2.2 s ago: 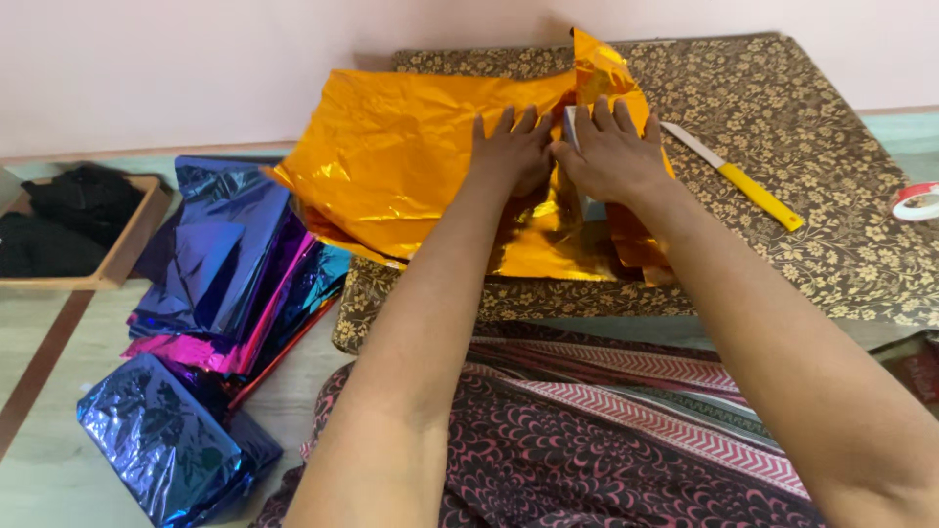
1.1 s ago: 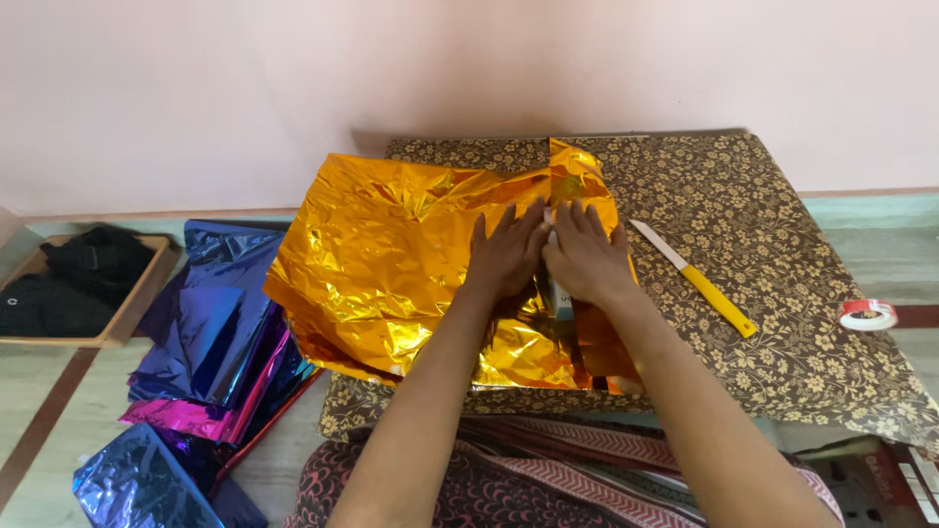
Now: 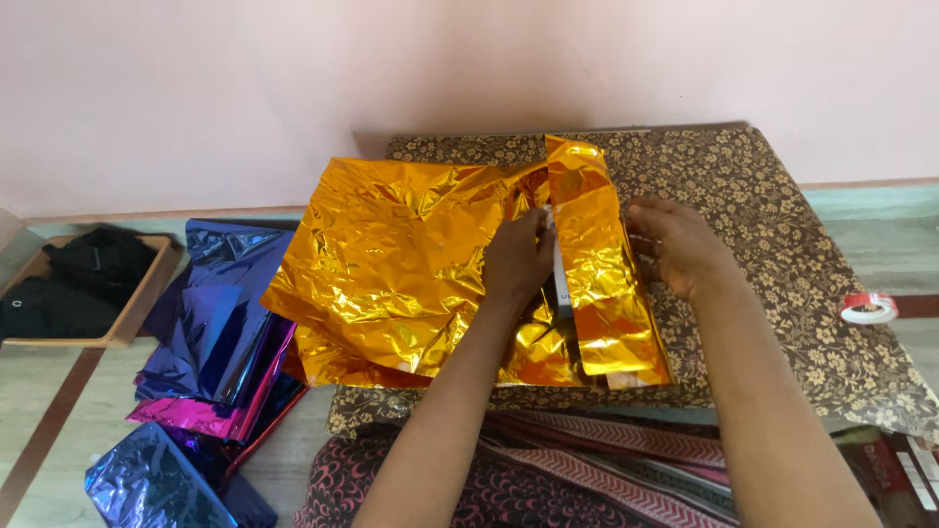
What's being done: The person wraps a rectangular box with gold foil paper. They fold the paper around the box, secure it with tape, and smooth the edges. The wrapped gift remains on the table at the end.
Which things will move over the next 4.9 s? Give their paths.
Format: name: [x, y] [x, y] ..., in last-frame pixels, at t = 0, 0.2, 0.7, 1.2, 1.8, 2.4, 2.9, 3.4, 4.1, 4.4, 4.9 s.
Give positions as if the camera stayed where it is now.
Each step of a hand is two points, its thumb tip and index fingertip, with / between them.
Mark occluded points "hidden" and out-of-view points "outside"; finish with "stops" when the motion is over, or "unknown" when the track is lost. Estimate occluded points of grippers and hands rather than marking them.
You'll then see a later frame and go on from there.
gold foil wrapping paper: [469, 271] [467, 266] [446, 265] [435, 253] [434, 259] [441, 259] [445, 266] [424, 266] [424, 260] [425, 267] [429, 269]
left hand: [555, 230]/[545, 226] [551, 228]/[543, 225] [526, 207]/[524, 213] [511, 197]/[512, 226] [479, 210]/[477, 232] [481, 228]/[467, 218] [478, 232]/[468, 220] [468, 223]/[452, 222] [463, 221]/[450, 222] [461, 220]/[449, 224] [453, 223]/[446, 226]
right hand: [633, 212]/[626, 206] [632, 211]/[629, 199] [590, 202]/[591, 179] [548, 199]/[539, 178] [519, 232]/[522, 206] [514, 239]/[518, 213] [512, 238]/[518, 213] [498, 246]/[508, 217] [506, 238]/[521, 237] [507, 225]/[503, 229] [494, 231]/[501, 207]

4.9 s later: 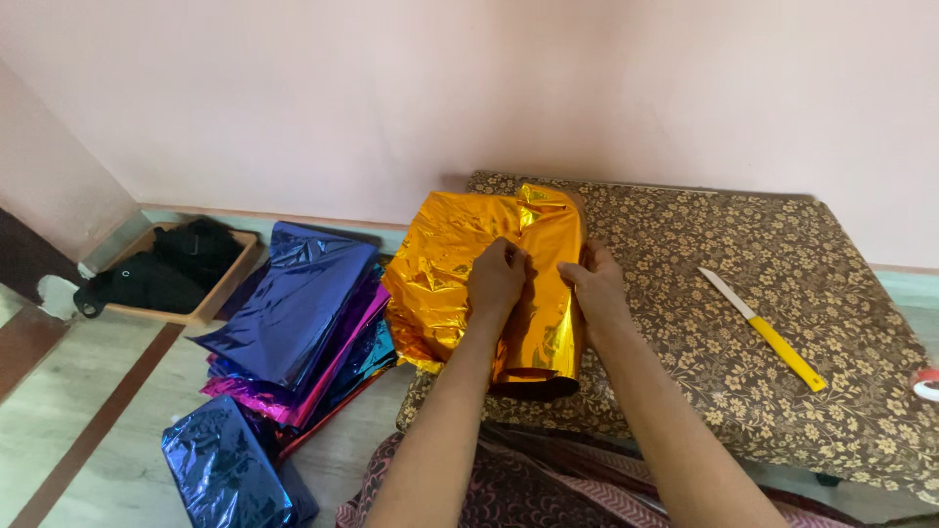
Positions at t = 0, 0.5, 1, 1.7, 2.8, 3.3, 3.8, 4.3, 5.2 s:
gold foil wrapping paper: [496, 290] [577, 301] [600, 305] [599, 307] [599, 309] [583, 306] [578, 305] [586, 295] [624, 283]
left hand: [523, 251]/[515, 254] [601, 269]/[597, 268] [630, 275]/[625, 267] [648, 202]/[644, 227] [629, 219]/[626, 239] [588, 247]/[586, 246] [573, 262]/[572, 250] [566, 261]/[576, 252] [633, 231]/[630, 248]
right hand: [562, 262]/[570, 242] [643, 267]/[651, 237] [674, 247]/[691, 231] [649, 274]/[679, 238] [616, 269]/[658, 226] [592, 258]/[607, 233] [572, 290]/[579, 263] [645, 272]/[650, 259] [666, 248]/[657, 237]

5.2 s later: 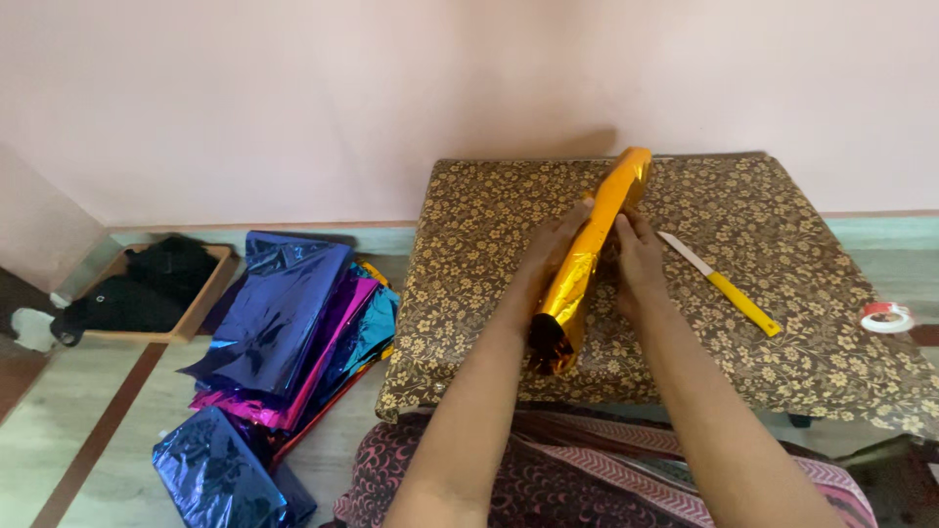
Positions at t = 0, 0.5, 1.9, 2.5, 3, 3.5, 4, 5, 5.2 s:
gold foil wrapping paper: [587, 257] [607, 265] [603, 262] [600, 271] [586, 264] [590, 252] [585, 256] [586, 263] [585, 265]
left hand: [589, 205]/[590, 222] [591, 225]/[590, 247] [567, 223]/[570, 245] [584, 238]/[583, 249] [587, 251]/[565, 239] [615, 266]/[561, 220] [585, 295]/[585, 222] [586, 292]/[585, 229] [587, 293]/[586, 231]
right hand: [622, 219]/[614, 209] [616, 219]/[608, 208] [615, 210]/[611, 205] [613, 239]/[616, 217] [604, 249]/[621, 220] [617, 242]/[632, 222] [662, 216]/[687, 205] [678, 232]/[673, 222] [690, 233]/[680, 231]

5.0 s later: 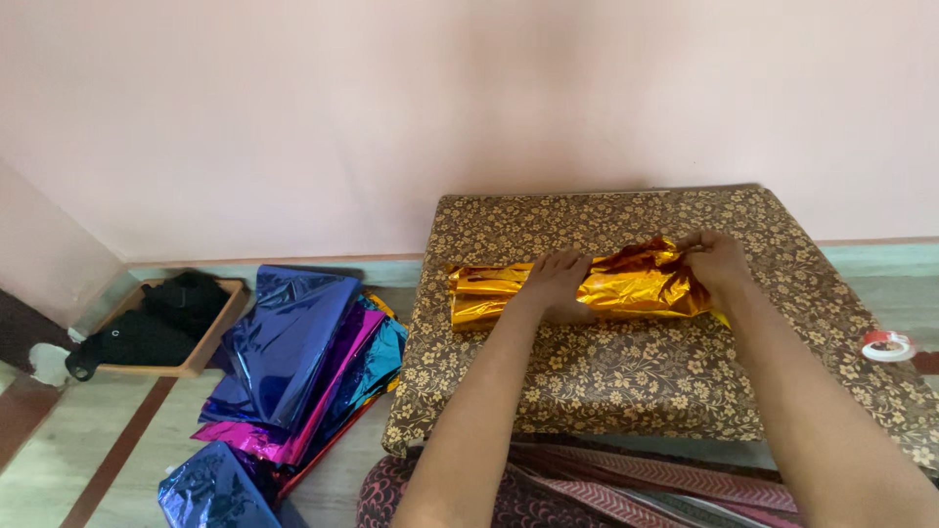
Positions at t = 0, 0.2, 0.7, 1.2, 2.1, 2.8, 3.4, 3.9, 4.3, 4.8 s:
gold foil wrapping paper: [590, 287] [589, 289] [580, 286] [581, 287] [567, 281] [572, 280] [575, 280] [587, 279] [594, 282] [597, 280]
left hand: [590, 317]/[588, 254] [591, 318]/[589, 255] [597, 316]/[587, 251] [593, 304]/[581, 255] [566, 305]/[540, 246] [545, 290]/[543, 279] [549, 284]/[544, 272] [582, 290]/[564, 278] [604, 318]/[589, 276] [604, 308]/[590, 268]
right hand: [680, 256]/[675, 247] [692, 258]/[682, 255] [590, 271]/[600, 242] [588, 283]/[598, 249] [572, 304]/[582, 254] [587, 291]/[577, 249] [567, 288]/[562, 266] [593, 290]/[583, 254] [602, 301]/[590, 251] [609, 311]/[595, 258]

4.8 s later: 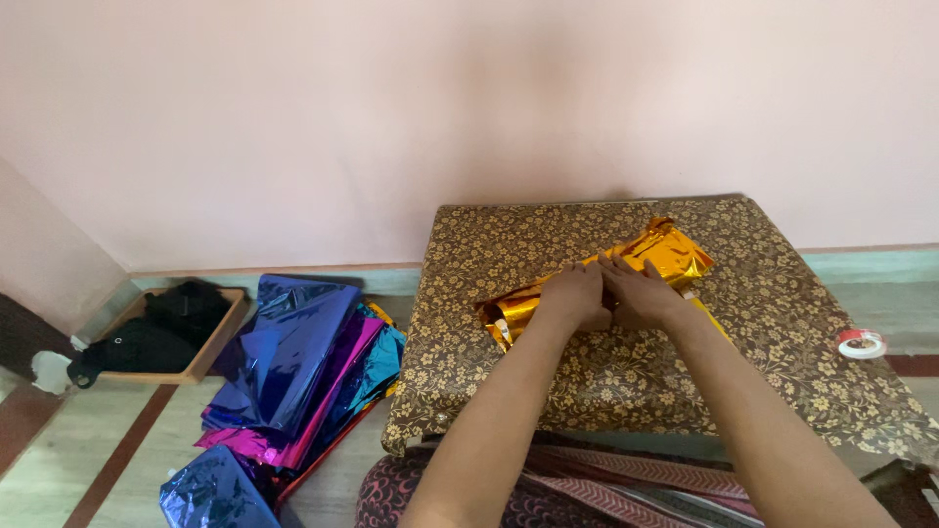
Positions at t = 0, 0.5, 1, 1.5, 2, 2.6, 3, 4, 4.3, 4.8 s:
red and white tape roll: [861, 345] [861, 345] [858, 348] [856, 350] [739, 271] [617, 242] [625, 250] [625, 251] [619, 257] [618, 261]
left hand: [603, 313]/[589, 275] [631, 297]/[598, 270] [632, 275]/[601, 259] [622, 284]/[603, 269] [625, 284]/[606, 271] [601, 262]/[595, 243] [598, 261]/[603, 247] [596, 253]/[594, 253] stops
right hand: [607, 316]/[594, 266] [651, 304]/[642, 262] [816, 334]/[805, 300] [833, 345]/[865, 347] [726, 258]/[732, 269] [617, 226]/[613, 242] [625, 231]/[618, 248] [623, 237]/[611, 244] [611, 257]/[603, 250] [613, 263]/[604, 251]

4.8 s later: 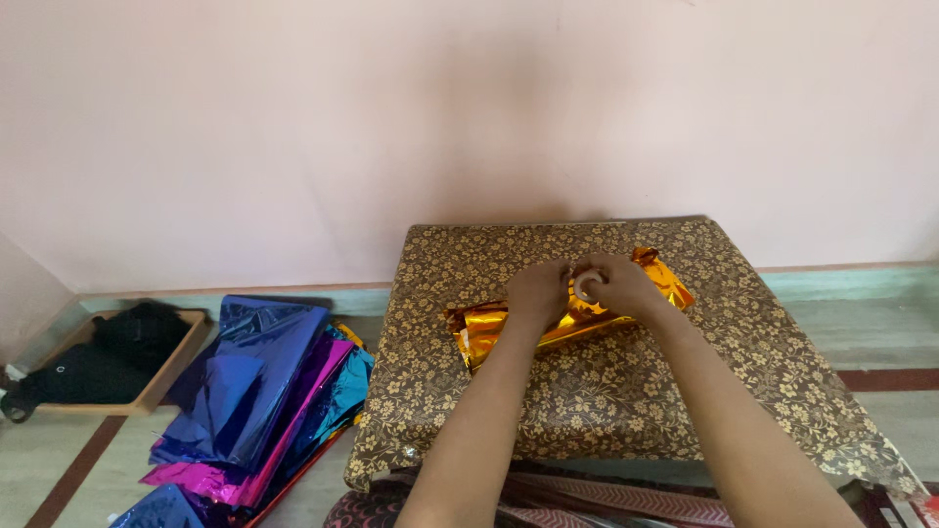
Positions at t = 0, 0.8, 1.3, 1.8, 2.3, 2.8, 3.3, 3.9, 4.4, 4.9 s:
red and white tape roll: [588, 285] [576, 290] [570, 280] hidden hidden hidden [573, 283] stops
left hand: [566, 275]/[566, 274] [562, 273]/[564, 274] [560, 277]/[566, 271] [559, 282]/[563, 277] [560, 282]/[567, 276] [562, 290]/[560, 284] [557, 293]/[553, 287] [560, 299]/[558, 286] [574, 297]/[562, 292] [571, 291]/[566, 292]

